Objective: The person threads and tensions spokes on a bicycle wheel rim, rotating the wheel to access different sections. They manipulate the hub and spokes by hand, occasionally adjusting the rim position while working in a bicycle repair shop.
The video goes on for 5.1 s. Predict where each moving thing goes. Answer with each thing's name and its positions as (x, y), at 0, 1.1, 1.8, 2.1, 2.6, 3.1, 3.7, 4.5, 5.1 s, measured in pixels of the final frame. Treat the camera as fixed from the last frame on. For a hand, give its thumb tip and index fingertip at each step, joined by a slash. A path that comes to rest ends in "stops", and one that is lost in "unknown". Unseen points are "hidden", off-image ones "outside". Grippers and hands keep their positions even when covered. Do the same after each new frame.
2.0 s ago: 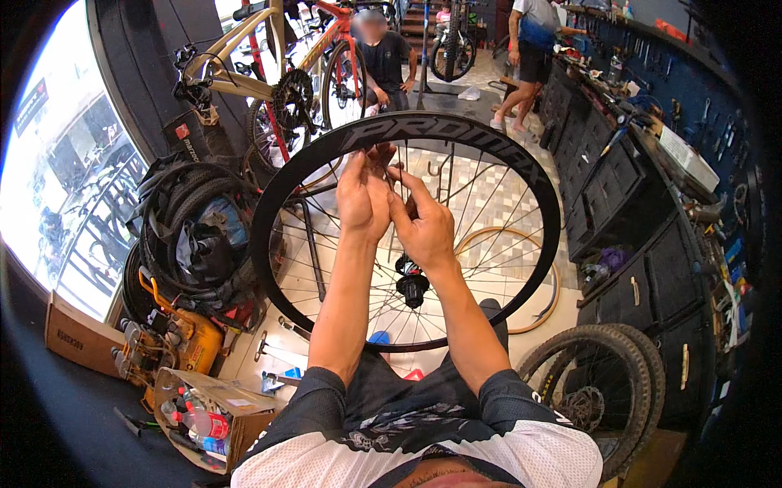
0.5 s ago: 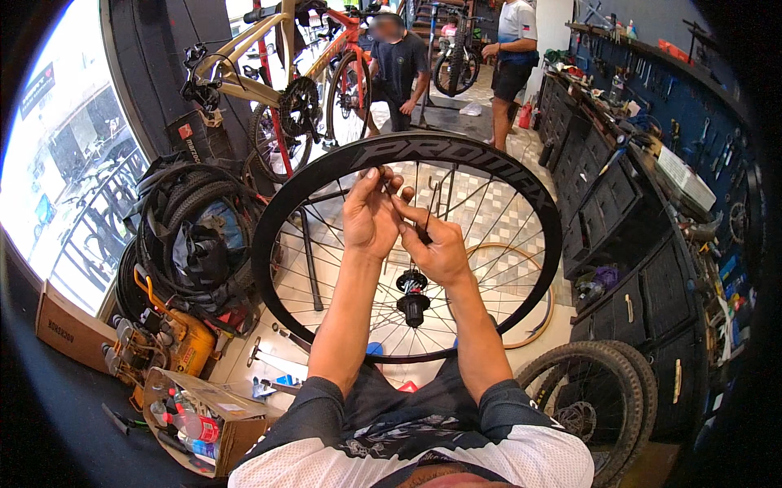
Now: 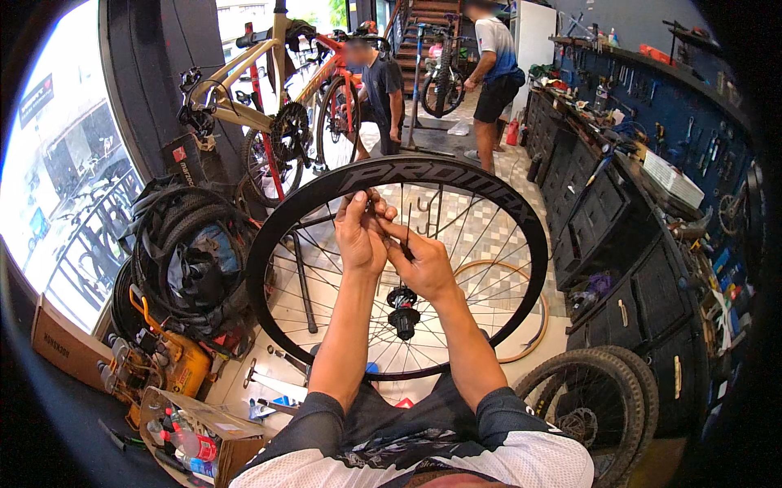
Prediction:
left hand: (359, 194)/(363, 189) (362, 186)/(368, 185) (359, 196)/(372, 190) (355, 191)/(368, 190) (357, 194)/(367, 190) (353, 194)/(364, 191) (361, 193)/(368, 191) (419, 204)/(392, 177) (433, 185)/(432, 179)
right hand: (387, 246)/(383, 222) (385, 244)/(382, 217) (387, 246)/(382, 218) (384, 247)/(379, 218) (385, 249)/(379, 219) (383, 247)/(379, 219) (384, 246)/(380, 217) (423, 244)/(448, 209) (429, 244)/(439, 212)

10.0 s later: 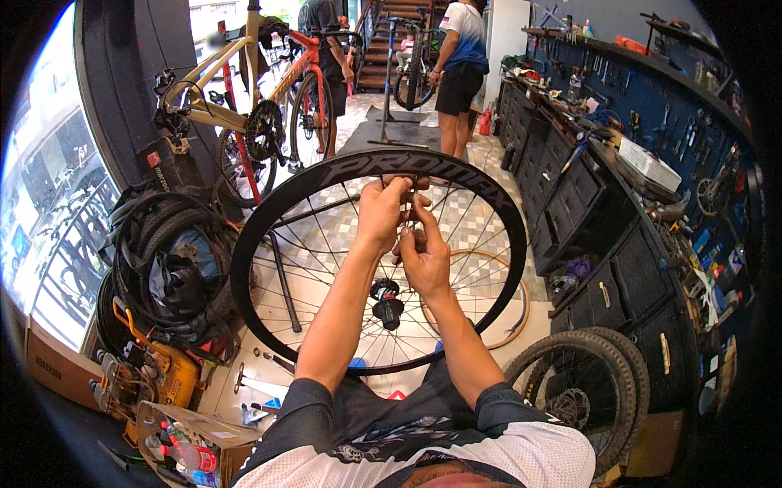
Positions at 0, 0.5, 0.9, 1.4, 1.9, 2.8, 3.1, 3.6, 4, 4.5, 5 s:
black spoked bicycle wheel: (380, 262) (379, 262) (378, 263) (376, 264) (378, 263) (376, 264) (383, 265) (373, 260) (362, 264) (373, 204) (374, 234)
left hand: (409, 182)/(414, 178) (416, 179)/(414, 177) (416, 178)/(416, 178) (416, 178)/(412, 178) (412, 175)/(411, 178) (322, 170)/(295, 170) (256, 217)/(253, 222) (201, 260)/(228, 285) (225, 186)/(233, 183) (245, 136)/(243, 165) (263, 139)/(249, 168)
right hand: (404, 233)/(415, 200) (404, 232)/(415, 200) (404, 231)/(414, 200) (403, 230)/(414, 198) (403, 229)/(413, 195) (435, 242)/(437, 216) (512, 272)/(504, 288) (486, 293)/(470, 315) (486, 239)/(481, 238) (494, 247)/(486, 253) (482, 296)/(475, 303)

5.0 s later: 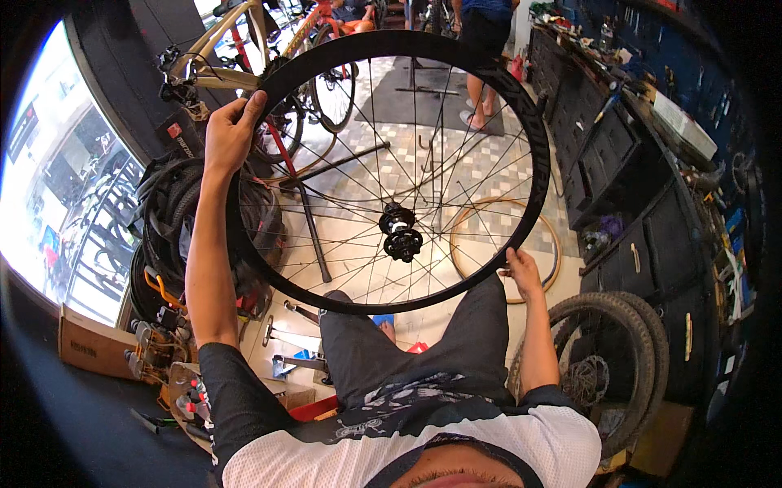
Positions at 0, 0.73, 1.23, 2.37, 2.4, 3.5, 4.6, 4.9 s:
black spoked bicycle wheel: (390, 179) (388, 208) (392, 208) (390, 216) (392, 216) (381, 212) (399, 209) (398, 210)
left hand: (263, 93)/(255, 123) (259, 111)/(291, 131) (259, 112)/(296, 129) (270, 117)/(294, 131) (273, 117)/(298, 133) (263, 267)/(287, 270) (308, 103)/(293, 127) (291, 109)/(288, 132)
right hand: (508, 247)/(501, 254) (508, 258)/(509, 262) (509, 261)/(510, 264) (513, 269)/(513, 264) (513, 268)/(512, 265) (402, 94)/(428, 72) (529, 239)/(522, 246) (497, 196)/(501, 183)

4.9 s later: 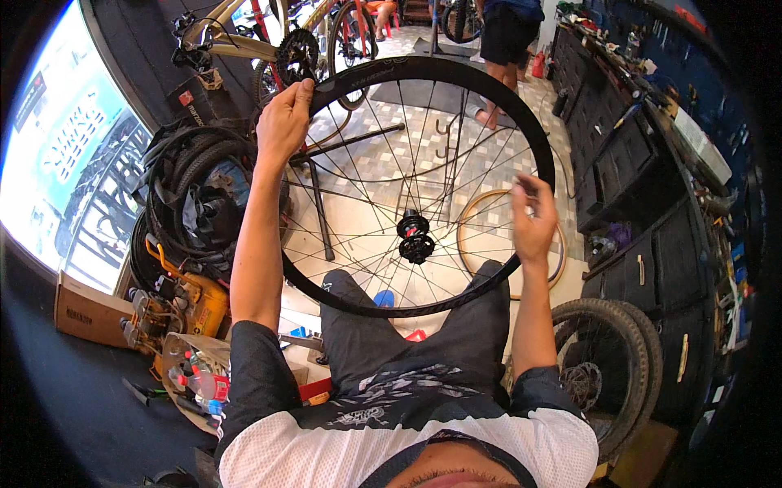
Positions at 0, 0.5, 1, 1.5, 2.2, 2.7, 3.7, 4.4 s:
left hand: (308, 79)/(303, 103) (306, 91)/(302, 90) (332, 112)/(295, 81) (410, 164)/(422, 171) (408, 166)/(400, 143) (415, 184)/(408, 176) (423, 191)/(424, 192) (429, 194)/(424, 193)
right hand: (515, 190)/(520, 176) (449, 149)/(468, 127) (461, 154)/(459, 146) (470, 163)/(473, 151) (418, 152)/(422, 152) (411, 158)/(414, 157) (406, 149)/(409, 149) (407, 147)/(412, 147)

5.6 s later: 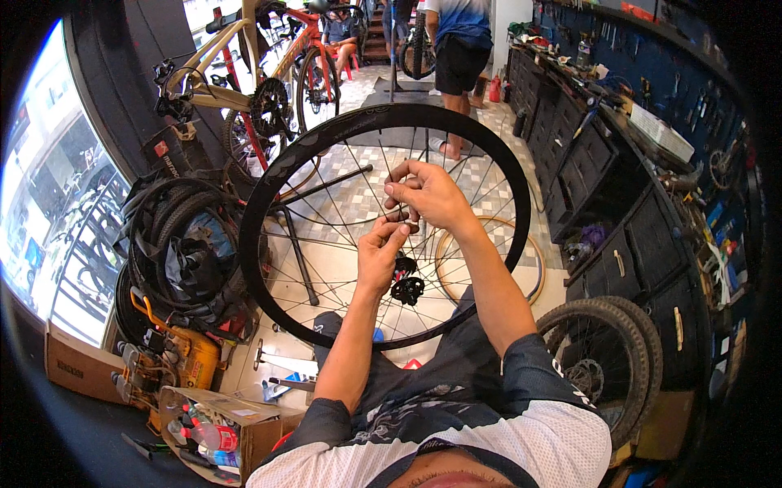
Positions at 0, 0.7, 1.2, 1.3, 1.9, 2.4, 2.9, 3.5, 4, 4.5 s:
left hand: (409, 229)/(412, 228) (394, 225)/(383, 217) (404, 230)/(401, 223) (412, 234)/(406, 226) (401, 227)/(402, 225) (405, 228)/(395, 240) (402, 234)/(403, 240) (398, 228)/(396, 240) (398, 225)/(396, 239) (405, 213)/(405, 220)
right hand: (390, 186)/(388, 186) (430, 191)/(435, 191) (438, 197)/(432, 194) (434, 201)/(428, 200) (430, 203)/(434, 204) (430, 212)/(437, 212) (430, 212)/(424, 208) (429, 214)/(423, 212) (424, 208)/(428, 210) (408, 201)/(409, 200)

